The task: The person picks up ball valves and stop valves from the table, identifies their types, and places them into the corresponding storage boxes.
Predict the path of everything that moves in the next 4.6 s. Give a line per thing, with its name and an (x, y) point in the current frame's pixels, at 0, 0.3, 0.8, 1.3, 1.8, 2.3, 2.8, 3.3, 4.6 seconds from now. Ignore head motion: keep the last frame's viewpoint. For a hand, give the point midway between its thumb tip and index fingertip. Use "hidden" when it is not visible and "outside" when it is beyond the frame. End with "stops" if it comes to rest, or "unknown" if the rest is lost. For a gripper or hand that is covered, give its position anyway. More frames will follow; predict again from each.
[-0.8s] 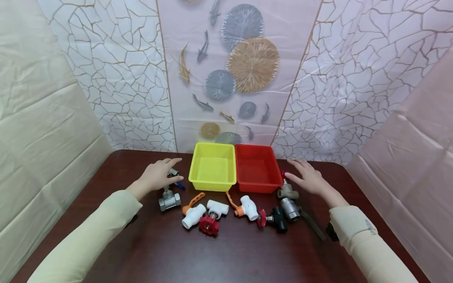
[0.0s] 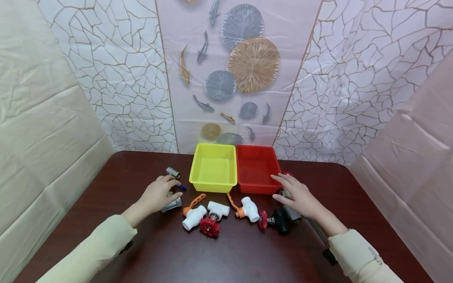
steel stop valve with red handwheel: (171, 203) (171, 203) (171, 203) (173, 198) (172, 197) (167, 196) (164, 198) (166, 196) (191, 173)
left hand: (187, 189) (186, 192) (185, 198) (184, 199) (183, 200) (178, 201) (175, 205) (179, 200) (202, 181)
right hand: (277, 185) (272, 190) (266, 197) (263, 199) (263, 199) (263, 198) (260, 197) (253, 192) (240, 168)

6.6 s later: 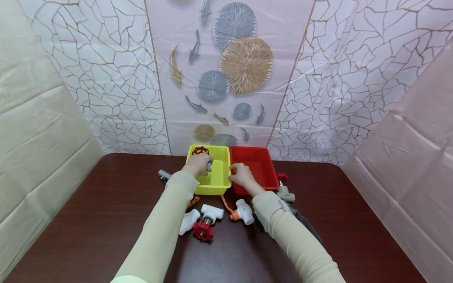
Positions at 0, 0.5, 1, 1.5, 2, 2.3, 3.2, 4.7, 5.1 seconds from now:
steel stop valve with red handwheel: (205, 162) (204, 166) (201, 168) stops
left hand: (213, 170) (215, 173) (211, 174) (213, 179) (213, 180) (213, 179) (215, 176) (201, 183) (195, 186)

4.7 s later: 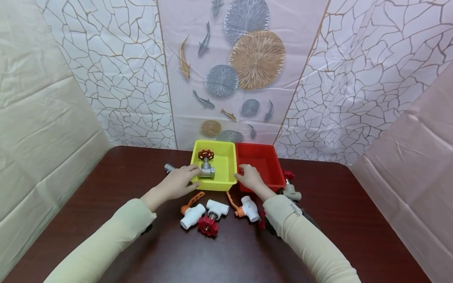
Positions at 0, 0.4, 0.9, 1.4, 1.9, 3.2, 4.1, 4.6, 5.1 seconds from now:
white stop valve with red handwheel: (213, 216) (213, 216) (213, 216) (213, 216) (213, 216) (211, 220) (217, 227) (217, 223) (220, 220)
left hand: (207, 179) (201, 182) (195, 190) (190, 199) (186, 208) (185, 213) (190, 194) (194, 172) (197, 161)
right hand: (241, 170) (238, 171) (223, 188) (221, 207) (220, 215) (214, 218) (221, 226) (219, 223) (223, 220)

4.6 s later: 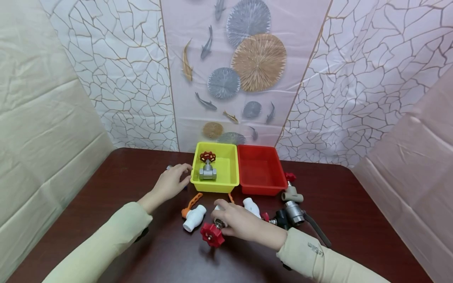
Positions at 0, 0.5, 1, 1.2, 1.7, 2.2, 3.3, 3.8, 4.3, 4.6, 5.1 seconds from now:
white stop valve with red handwheel: (219, 225) (222, 222) (220, 207) (222, 201) (227, 182) (225, 167) (219, 163) (219, 164) (220, 166) (219, 168) (218, 171)
left hand: (197, 173) (199, 162) (199, 165) stops
right hand: (221, 224) (225, 221) (223, 207) (224, 200) (229, 183) (226, 170) (222, 164) (222, 168) (223, 170) (223, 169) (227, 166)

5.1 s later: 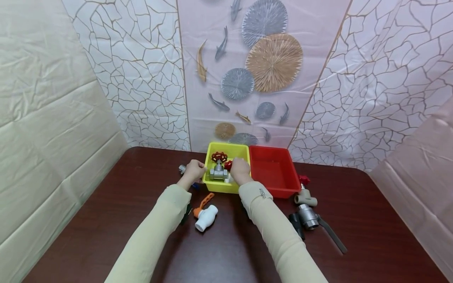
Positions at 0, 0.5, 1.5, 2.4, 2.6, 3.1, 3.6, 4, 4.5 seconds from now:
right hand: (239, 166) (238, 167) (241, 168) (236, 174) (234, 177) (234, 178) (247, 180) (262, 183) (291, 188)

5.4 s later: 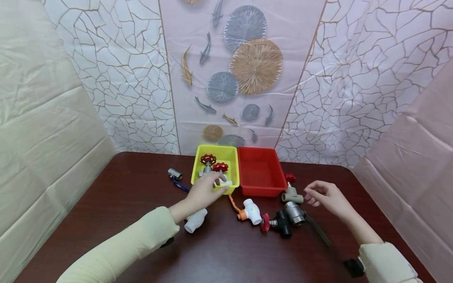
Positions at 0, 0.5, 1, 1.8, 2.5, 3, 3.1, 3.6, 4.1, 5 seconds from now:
black stop valve with red handwheel: (277, 224) (277, 224) (277, 224) (277, 222) (278, 223) (278, 225) (277, 225) (274, 222) (262, 221) (235, 224)
left hand: (232, 185) (258, 210) (291, 224) (292, 227) (291, 228) (295, 229) (295, 228) (294, 226) (286, 226) (254, 228)
right hand: (308, 189) (324, 191) (335, 191) (336, 193) (329, 194) (323, 192) (322, 191) (313, 189) (301, 186) (272, 180)

